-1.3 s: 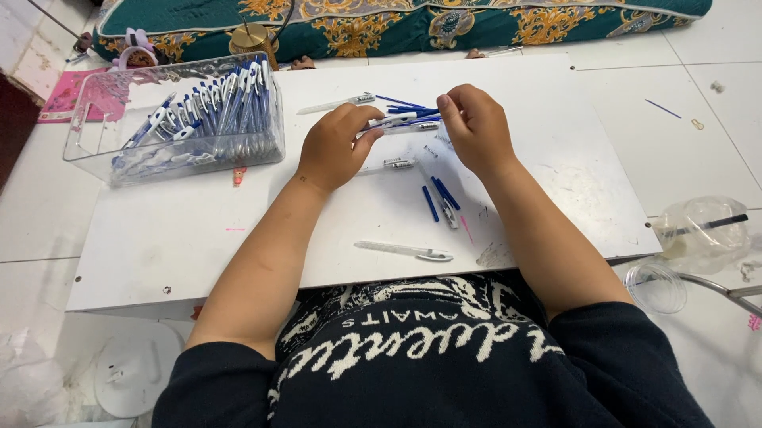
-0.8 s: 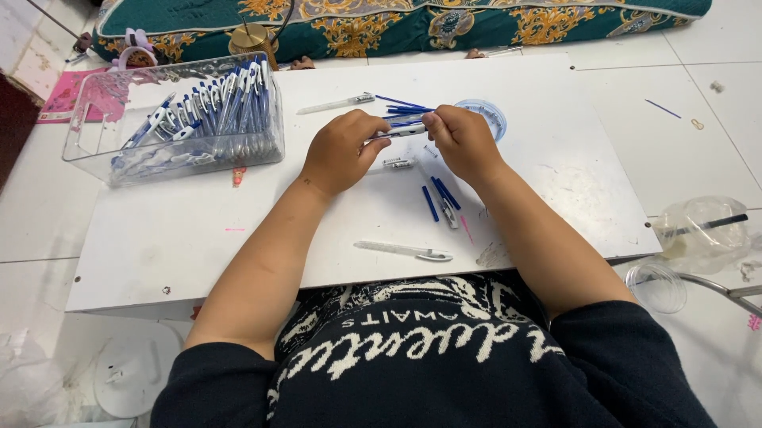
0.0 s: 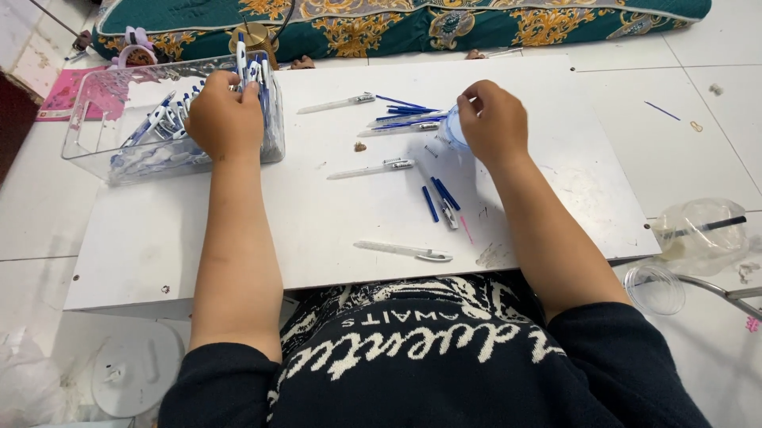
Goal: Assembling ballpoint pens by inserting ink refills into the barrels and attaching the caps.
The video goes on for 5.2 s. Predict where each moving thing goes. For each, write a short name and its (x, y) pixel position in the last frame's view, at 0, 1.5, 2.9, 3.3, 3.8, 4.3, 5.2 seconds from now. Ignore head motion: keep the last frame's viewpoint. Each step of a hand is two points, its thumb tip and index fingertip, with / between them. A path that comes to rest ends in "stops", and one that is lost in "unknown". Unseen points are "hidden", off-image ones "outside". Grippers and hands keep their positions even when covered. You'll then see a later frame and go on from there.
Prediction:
clear pen barrel with clip: (371, 169) (395, 133) (381, 118) (383, 131) (381, 136) (379, 139) (379, 125)
left hand: (247, 81)/(235, 76) (380, 139)/(382, 139) (372, 134)/(366, 126) (370, 145)/(361, 144) (364, 150)/(364, 150) (358, 150)/(363, 150) (369, 133)/(367, 128)
right hand: (465, 102)/(465, 100) (432, 118)/(423, 115) (434, 142)/(431, 133) (422, 161)/(416, 151) (430, 244)/(411, 232) (427, 245)/(414, 234) (441, 138)/(438, 129)

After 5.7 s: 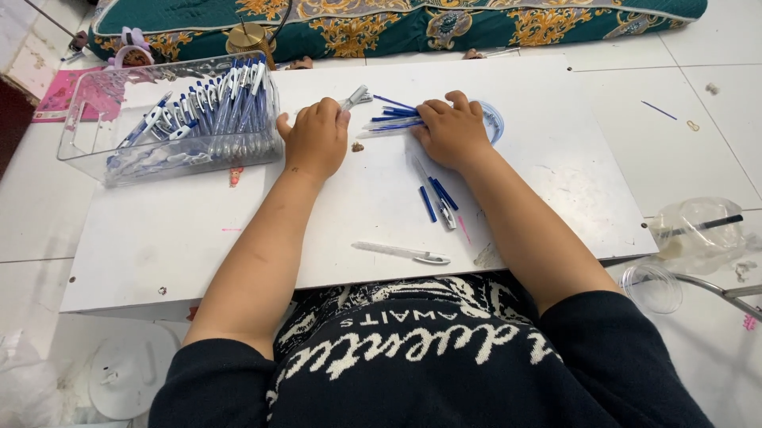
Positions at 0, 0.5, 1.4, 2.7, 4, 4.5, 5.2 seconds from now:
clear pen barrel with clip: (350, 102) (361, 110) (373, 120) (378, 120) (373, 119) (362, 111) (375, 119)
clear pen barrel with clip: (348, 103) (339, 107) (385, 129) stops
bunch of blue refills and pen parts: (395, 120) (393, 142) (402, 147) stops
thin blue ink refill: (396, 102) (396, 102) (397, 119) (409, 131) (413, 113) hidden hidden
left hand: (345, 109)/(339, 119) (356, 115)/(350, 120) (365, 120)/(359, 134) (369, 123)/(363, 137) (360, 126)/(366, 120) (357, 119)/(354, 120) (364, 140)/(366, 134)
right hand: (417, 128)/(420, 112) (424, 146)/(416, 135) (426, 124)/(426, 118) (425, 131)/(423, 127) (442, 103)/(437, 105) (432, 121)/(428, 94) (430, 130)/(432, 97)

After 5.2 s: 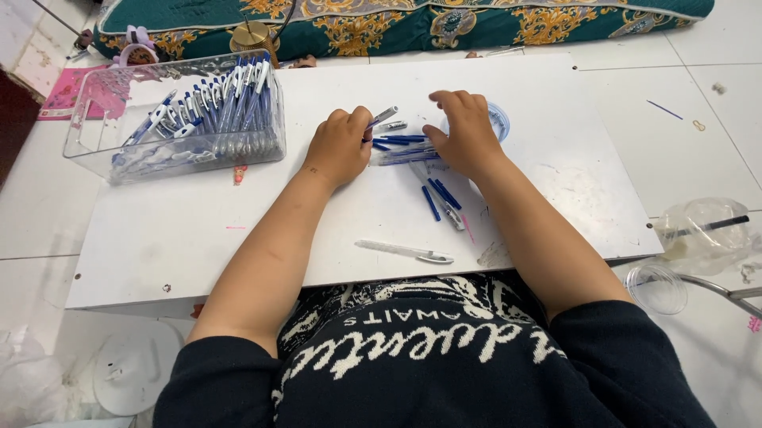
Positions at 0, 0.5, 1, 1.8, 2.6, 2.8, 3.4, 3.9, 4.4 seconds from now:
clear pen barrel with clip: (376, 119) (379, 120) (380, 116) (374, 112) (381, 123) (383, 124) (387, 129) (393, 130) (402, 141)
blue pen plunger tube: hidden hidden (403, 138) (417, 102) (416, 115) (420, 116) (422, 125) hidden hidden
left hand: (365, 140)/(367, 134) (366, 139)/(370, 135) (371, 129)/(374, 126) (374, 122)/(363, 123) (379, 124)/(370, 121) (380, 129)/(375, 124) (378, 133)/(379, 124) (382, 136)/(385, 127) (396, 146)/(396, 135)
right hand: (431, 130)/(433, 97) (421, 137)/(417, 122) (408, 144)/(405, 129) (446, 97)/(439, 97) (437, 104)/(432, 108) (437, 98)/(433, 113) (433, 98)/(436, 139) (417, 124)/(421, 128) (421, 109)/(432, 146)

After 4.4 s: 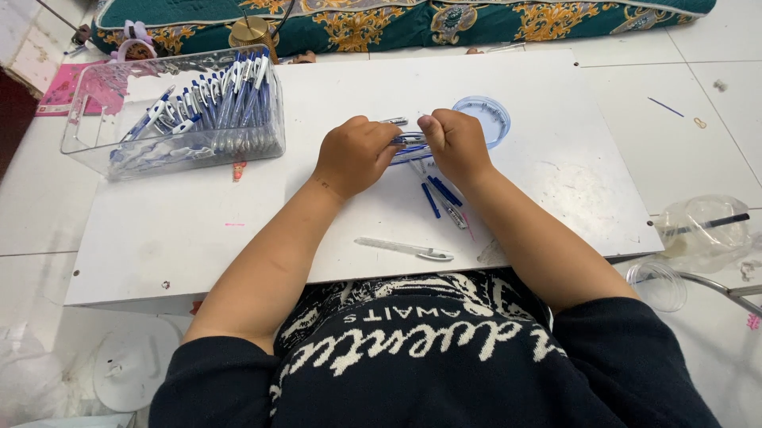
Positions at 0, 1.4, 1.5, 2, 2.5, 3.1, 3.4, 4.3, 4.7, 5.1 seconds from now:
clear pen barrel with clip: (388, 121) (388, 121) (388, 121) (378, 123) (376, 130) (380, 125) (391, 119) (384, 113) (388, 117) (388, 125)
round light blue dish: (481, 121) (465, 122) (467, 123) (473, 122) (471, 124) (470, 125) (481, 123) stops
left hand: (396, 144)/(396, 133) (295, 81)/(301, 77) (354, 117)/(357, 109) (364, 133)/(369, 121) (351, 130)/(355, 125) (353, 127)/(361, 125) (360, 124)/(369, 124) (355, 119)/(360, 118) (360, 122)/(365, 122) (361, 126)/(365, 126)
right hand: (422, 107)/(433, 144) (456, 98)/(458, 100) (460, 99)/(462, 100) (472, 122)/(471, 114) (460, 134)/(457, 123) (462, 117)/(465, 112) (437, 106)/(443, 104) (429, 138)/(423, 130) (422, 148)/(419, 142) (426, 135)/(424, 129)

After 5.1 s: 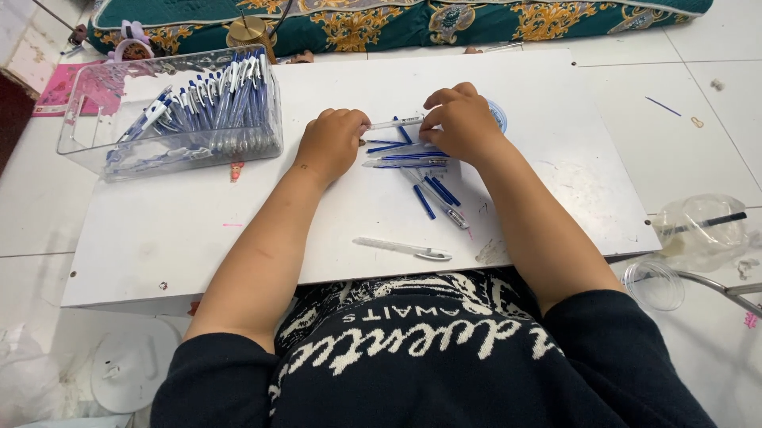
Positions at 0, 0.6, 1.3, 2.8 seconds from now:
clear pen barrel with clip: (388, 124) (384, 115) (376, 104) (381, 100)
thin blue ink refill: (391, 143) (399, 136) (441, 90) hidden
left hand: (361, 125)/(365, 126) (352, 118)/(358, 118) (342, 116)/(352, 112) (357, 117)/(358, 113)
right hand: (426, 134)/(424, 128) (434, 133)/(429, 131) (480, 87)/(471, 92) (424, 131)/(426, 124)

